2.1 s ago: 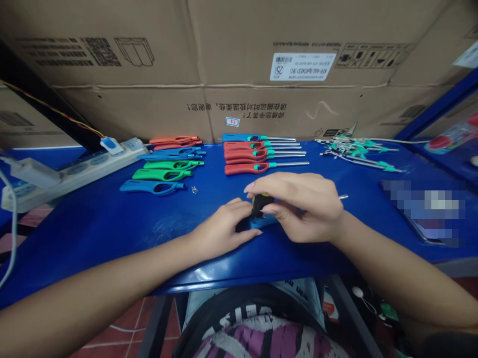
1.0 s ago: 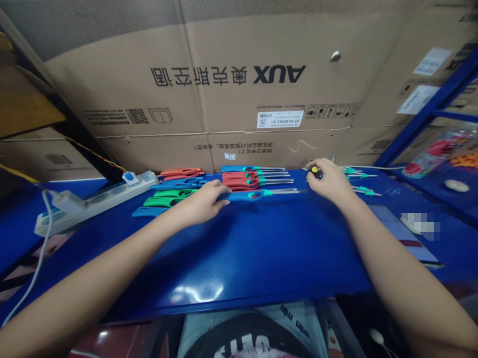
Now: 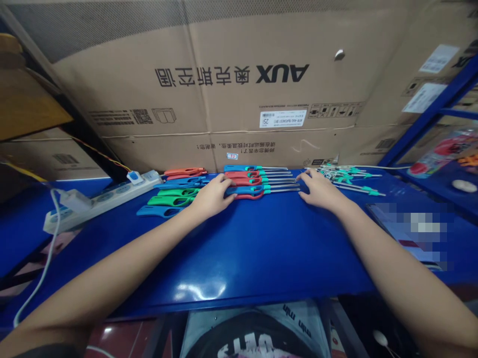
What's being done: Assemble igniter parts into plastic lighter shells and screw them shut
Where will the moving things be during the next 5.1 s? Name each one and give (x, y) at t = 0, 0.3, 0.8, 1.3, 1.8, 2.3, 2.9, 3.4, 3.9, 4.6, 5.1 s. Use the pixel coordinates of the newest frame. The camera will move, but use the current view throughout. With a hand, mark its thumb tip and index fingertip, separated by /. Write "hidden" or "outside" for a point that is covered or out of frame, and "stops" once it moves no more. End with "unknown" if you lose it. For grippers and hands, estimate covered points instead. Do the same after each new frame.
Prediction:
blue shell cover half: hidden hidden hidden (188, 164) (266, 223) (242, 223) (254, 195) (250, 216) (245, 211) stops
blue shell base half: hidden hidden hidden (188, 166) (266, 226) (242, 226) (249, 220) (254, 231) (257, 231) (250, 228) (244, 226)
metal igniter tube with wires: hidden hidden hidden hidden hidden hidden hidden hidden (344, 174) (341, 162) (274, 189)
left hand: (235, 194)/(235, 188) (211, 174)/(206, 173) (193, 189)/(188, 189) (190, 169)/(189, 170) (261, 234)/(258, 231) (238, 235)/(243, 215) (236, 225)/(237, 207) (242, 228)/(241, 218) (241, 240)/(240, 231) (235, 235)/(235, 228) (233, 231)/(232, 216)
right hand: (300, 191)/(296, 181) (295, 185)/(292, 177) (294, 182)/(289, 177) (291, 181)/(286, 177) (268, 232)/(260, 219) (267, 227)/(265, 226) (279, 193)/(281, 199) (268, 220)/(285, 221) (339, 184)/(334, 178) (337, 167)/(338, 164) (277, 194)/(274, 192)

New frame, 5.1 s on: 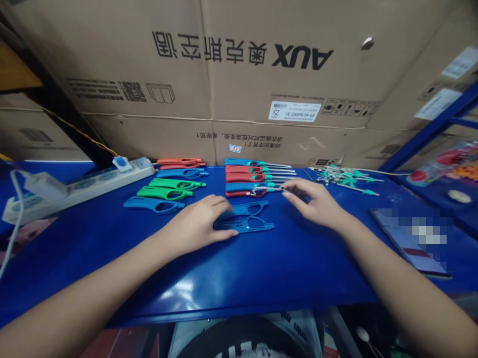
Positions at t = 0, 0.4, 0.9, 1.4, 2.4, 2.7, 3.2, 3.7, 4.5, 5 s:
metal igniter tube with wires: (282, 188) (267, 206) (270, 227) (273, 223) (273, 226) (273, 226) (271, 226) (276, 224) stops
left hand: (235, 231)/(234, 215) (239, 222)/(237, 221) (240, 219)/(235, 220) (241, 222)/(239, 222) (243, 222)/(241, 225) (243, 223)/(240, 225) (243, 224)/(241, 226) (239, 224)/(239, 228) (241, 226)/(244, 227) (241, 226)/(245, 225)
right hand: (285, 194)/(281, 191) (271, 211)/(263, 207) (275, 230)/(271, 230) (275, 227)/(273, 226) (275, 226)/(276, 230) (275, 225)/(280, 232) (283, 227)/(283, 235) (254, 235)/(250, 230) (250, 234)/(251, 230) (256, 217)/(260, 216)

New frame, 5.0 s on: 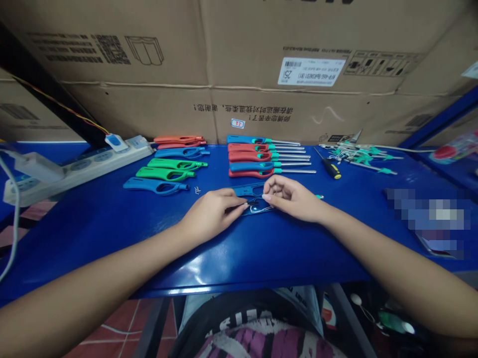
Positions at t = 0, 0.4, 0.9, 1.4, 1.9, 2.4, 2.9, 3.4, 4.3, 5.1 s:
metal igniter tube with wires: (285, 204) (288, 205) (288, 204) (290, 203) (290, 204) (290, 206) (272, 209) (271, 210) (270, 213) (297, 207)
left hand: (246, 207)/(250, 206) (248, 210)/(247, 202) (246, 215)/(252, 198) (248, 216)/(256, 205) (247, 217)/(255, 206) (245, 217)/(258, 208) (237, 218)/(257, 208) (237, 221)/(258, 215) (238, 219)/(256, 215) (234, 216)/(255, 213)
right hand: (263, 198)/(266, 196) (257, 205)/(259, 205) (259, 201)/(259, 205) (260, 203)/(262, 207) (262, 204)/(265, 206) (261, 205)/(266, 209) (271, 210)/(273, 210) (271, 210)/(272, 211) (274, 213)/(268, 216) (355, 157)/(355, 149)

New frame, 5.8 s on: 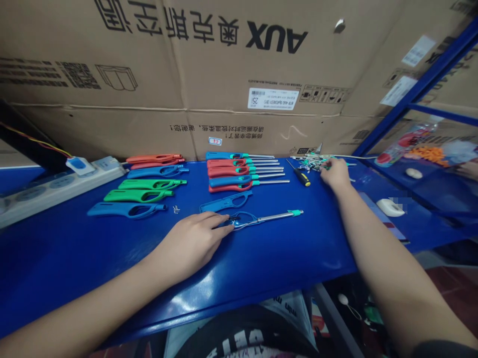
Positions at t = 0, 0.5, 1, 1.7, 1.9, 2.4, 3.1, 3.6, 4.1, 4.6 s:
blue shell base half: (237, 221) (236, 221) (237, 221) (237, 221) (237, 221) (235, 222) (230, 226) stops
small green trigger: (326, 165) (288, 192) (273, 205) (268, 201) (267, 203) (251, 206) (236, 223) stops
left hand: (222, 234)/(234, 229) (228, 234)/(232, 231) (229, 231)/(231, 230) (227, 227)/(235, 220) (228, 226)/(235, 219) (228, 231)/(234, 219) (228, 233)/(232, 223) stops
right hand: (322, 168)/(321, 166) (280, 187)/(283, 188) (274, 211)/(273, 203) (270, 198)/(268, 198) (265, 200)/(269, 203) (258, 210)/(260, 210) (246, 224)/(247, 228) (248, 225)/(247, 228) stops

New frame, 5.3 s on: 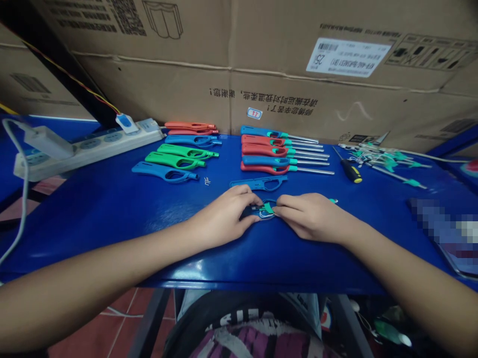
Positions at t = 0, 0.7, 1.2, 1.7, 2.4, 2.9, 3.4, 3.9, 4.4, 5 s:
blue shell base half: (259, 212) (266, 210) stops
small translucent white lighter part: hidden hidden hidden hidden hidden (382, 163) (313, 155) (264, 195) (266, 195) (262, 193)
left hand: (259, 217)/(262, 208) (251, 218)/(269, 206) (247, 215)/(269, 205) (253, 215)/(269, 203) (249, 213)/(265, 201) (249, 213)/(264, 201) (272, 202)/(274, 180) (268, 198)/(269, 194) (267, 196)/(267, 202) (266, 193)/(258, 203)
right hand: (283, 214)/(275, 215) (285, 214)/(274, 212) (322, 169)/(311, 163) (380, 170)/(378, 159) (373, 168)/(375, 162) (374, 168)/(374, 163) (308, 165)/(309, 172) (274, 208)/(274, 197) (281, 205)/(275, 195) (275, 202)/(277, 201)

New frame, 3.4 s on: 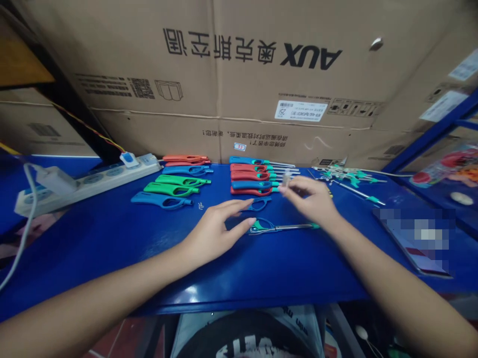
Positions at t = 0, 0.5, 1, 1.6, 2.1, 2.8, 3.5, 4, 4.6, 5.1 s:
small translucent white lighter part: (286, 180) (251, 215) (252, 215) (249, 213) (252, 217) (254, 219) stops
left hand: (256, 220)/(258, 202) (254, 217)/(254, 214) (253, 215)/(254, 221) (252, 213)/(246, 223) (253, 218)/(246, 229) (252, 220)/(250, 230) (254, 222)/(251, 235) (256, 221)/(252, 236) (256, 221)/(252, 234) (255, 222)/(254, 229)
right hand: (283, 188)/(286, 194) (259, 225)/(259, 216) (265, 223)/(259, 214) (260, 220)/(263, 220) (262, 220)/(262, 221) (262, 219)/(261, 220) (261, 223)/(263, 222) (262, 224)/(264, 223) (262, 219)/(263, 220) (259, 219)/(263, 221)

